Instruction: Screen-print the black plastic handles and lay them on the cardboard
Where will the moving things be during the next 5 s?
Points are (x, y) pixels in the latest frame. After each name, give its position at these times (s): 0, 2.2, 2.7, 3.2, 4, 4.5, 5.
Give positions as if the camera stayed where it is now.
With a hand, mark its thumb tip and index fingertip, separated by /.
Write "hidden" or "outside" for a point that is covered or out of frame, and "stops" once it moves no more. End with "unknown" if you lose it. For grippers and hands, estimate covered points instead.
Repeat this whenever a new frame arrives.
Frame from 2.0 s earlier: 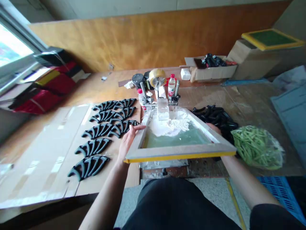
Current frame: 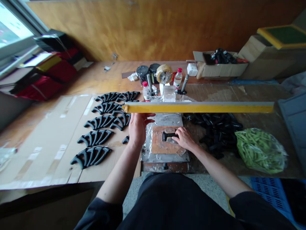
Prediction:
screen-printing frame with yellow edge: (191, 107) (191, 106) (191, 106) (191, 106) (191, 106) (191, 106) (180, 137)
plastic bag of green beans: (261, 151) (256, 62) (243, 50) stops
black plastic handle: (169, 135) hidden hidden hidden (130, 140) stops
black plastic handle: hidden hidden hidden (198, 109) (165, 135) (165, 136) hidden
right hand: (174, 134)/(177, 133) (279, 41)/(276, 46) (245, 61)/(246, 58) (204, 109)/(203, 109) (167, 135)/(168, 135) (163, 138)/(162, 130) (197, 124)/(193, 122)

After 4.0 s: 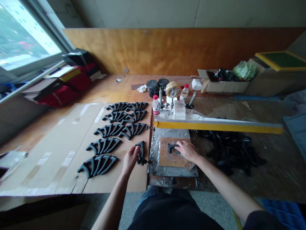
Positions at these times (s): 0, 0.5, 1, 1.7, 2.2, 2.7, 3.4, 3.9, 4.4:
screen-printing frame with yellow edge: (206, 125) (206, 125) (193, 151) (184, 150) (184, 151) (209, 123) (206, 123) (206, 123) (193, 152)
ink-covered squeegee: (179, 109) (179, 109) (179, 109) (183, 158) (178, 141) (179, 106) stops
black plastic handle: (173, 147) (174, 148) hidden hidden hidden (179, 149) (132, 168) (145, 151) (144, 150)
left hand: (140, 147)/(141, 150) (146, 132)/(147, 131) (159, 140)/(163, 142) (162, 153)/(159, 147) (163, 153)/(159, 146) (156, 122)/(161, 120) (138, 162)/(141, 167) (143, 146)/(142, 154) (158, 144)/(163, 142)
right hand: (176, 148)/(177, 147) (173, 150)/(171, 142) (206, 138)/(202, 136) (183, 156)/(182, 158) (177, 146)/(174, 141) (191, 138)/(193, 140) (210, 146)/(207, 148) (183, 150)/(176, 147) (201, 139)/(198, 143)

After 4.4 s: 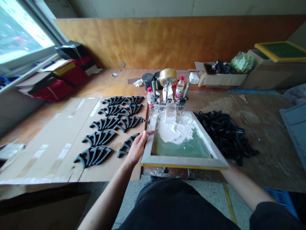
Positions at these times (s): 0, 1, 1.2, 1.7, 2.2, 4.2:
screen-printing frame with yellow edge: (180, 139) (174, 141) (174, 141) (194, 105) (196, 105) (177, 116)
ink-covered squeegee: (171, 112) (170, 147) (171, 130) (171, 98) stops
black plastic handle: hidden hidden hidden (172, 140) (142, 151) (137, 131)
left hand: (147, 132)/(153, 132) (154, 146)/(153, 141) (154, 145)/(152, 139) (142, 104)/(151, 104) (141, 150)/(149, 152) (137, 143)/(137, 148)
right hand: (193, 130)/(190, 134) (175, 146)/(171, 148) (169, 134)/(166, 130) (183, 131)/(185, 132) (148, 154)/(150, 156) (198, 120)/(198, 117)

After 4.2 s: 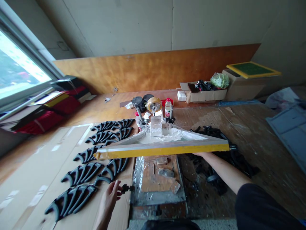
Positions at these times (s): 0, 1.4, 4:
screen-printing frame with yellow edge: (163, 142) (186, 136) (176, 139)
left hand: (120, 179)/(122, 184) (124, 218)/(125, 203) (118, 146)/(130, 140)
right hand: (187, 141)/(187, 138) (159, 168)/(155, 169) (171, 158)/(174, 157)

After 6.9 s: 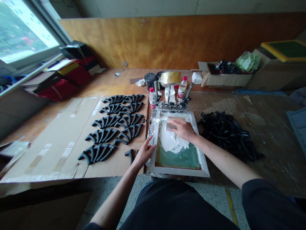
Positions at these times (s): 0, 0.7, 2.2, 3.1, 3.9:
screen-printing frame with yellow edge: (177, 143) (193, 113) (180, 142) (176, 141) (196, 115)
ink-covered squeegee: (172, 126) (174, 100) (174, 100) (170, 139) (172, 102)
black plastic handle: hidden (169, 139) (128, 155) stops
left hand: (155, 144)/(152, 137) (168, 142)/(173, 147) (152, 139)/(155, 137) (155, 148)/(154, 143) (146, 110)/(152, 108)
right hand: (171, 131)/(169, 124) (170, 143)/(171, 144) unknown

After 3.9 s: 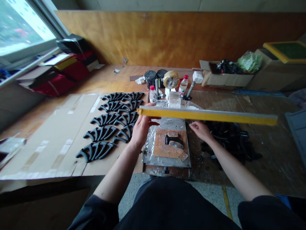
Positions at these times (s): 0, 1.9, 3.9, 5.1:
screen-printing frame with yellow edge: (198, 115) (184, 142) (200, 108) (200, 108)
left hand: (147, 109)/(153, 106) (149, 134)/(154, 133) (164, 134)/(167, 136) unknown
right hand: (192, 124)/(193, 126) (197, 126)/(192, 125) (175, 139)/(175, 141) (186, 101)/(187, 103)

